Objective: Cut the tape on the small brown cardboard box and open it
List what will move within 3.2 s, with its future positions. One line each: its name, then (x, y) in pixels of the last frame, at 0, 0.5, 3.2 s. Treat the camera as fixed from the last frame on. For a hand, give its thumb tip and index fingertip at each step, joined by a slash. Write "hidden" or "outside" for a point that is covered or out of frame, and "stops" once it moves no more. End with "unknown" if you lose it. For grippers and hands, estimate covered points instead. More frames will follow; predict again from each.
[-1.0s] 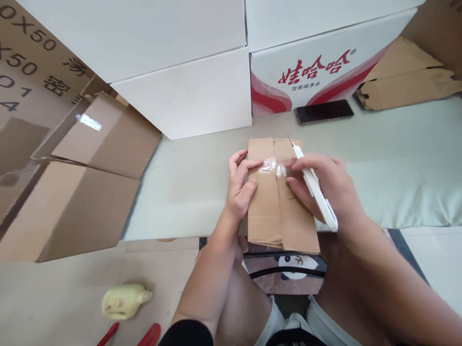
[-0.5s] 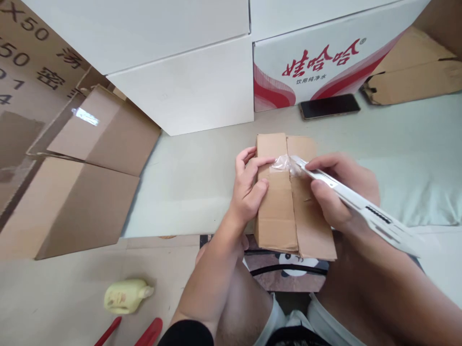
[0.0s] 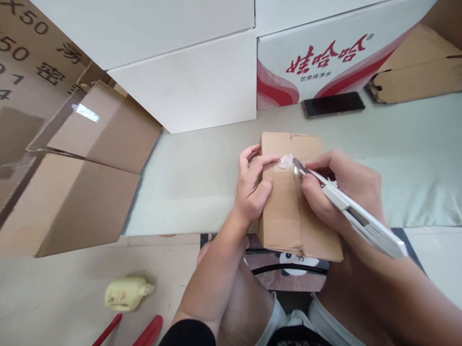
small brown cardboard box: (297, 197) (295, 198) (278, 183)
white utility knife: (352, 210) (378, 224) hidden
left hand: (271, 180)/(279, 162) (267, 181)/(276, 163) (190, 177)/(224, 172)
right hand: (305, 177)/(306, 177) (308, 195)/(306, 201) (376, 199)/(333, 221)

